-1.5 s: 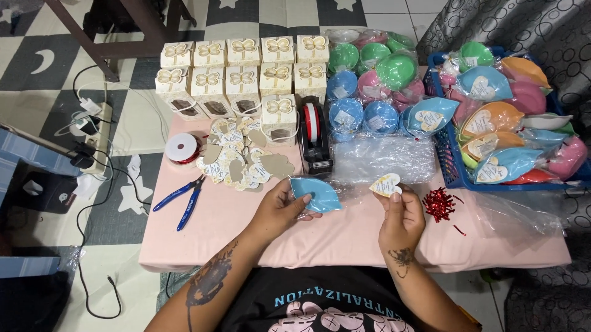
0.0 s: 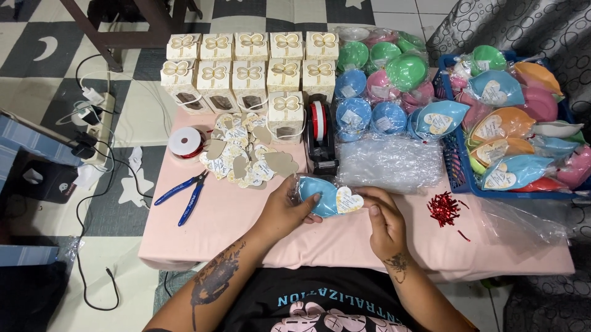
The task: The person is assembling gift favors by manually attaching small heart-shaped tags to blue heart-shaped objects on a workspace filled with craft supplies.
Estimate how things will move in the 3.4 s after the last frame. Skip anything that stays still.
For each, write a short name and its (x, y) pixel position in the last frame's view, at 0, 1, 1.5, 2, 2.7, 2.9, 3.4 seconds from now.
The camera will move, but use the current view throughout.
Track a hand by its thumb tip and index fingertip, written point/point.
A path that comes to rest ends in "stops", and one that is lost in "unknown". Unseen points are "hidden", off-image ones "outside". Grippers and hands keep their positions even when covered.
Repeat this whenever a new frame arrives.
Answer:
blue leaf-shaped dish in clear plastic bag: (319, 196) (326, 197) (325, 221) (315, 220) stops
white heart-shaped paper tag: (348, 200) (330, 200) (327, 221) (312, 223) (314, 221) (312, 221) (308, 224)
left hand: (319, 196)/(313, 182) (311, 195)/(311, 179) (326, 208)/(329, 193) (317, 196)/(322, 187) (320, 196)/(322, 195) (317, 195)/(321, 196) (320, 190)/(318, 204)
right hand: (371, 203)/(353, 200) (362, 206)/(362, 201) (345, 209)/(340, 209) (334, 201)/(332, 195) (340, 194)/(339, 192) (337, 196)/(336, 192) (335, 202)/(336, 190)

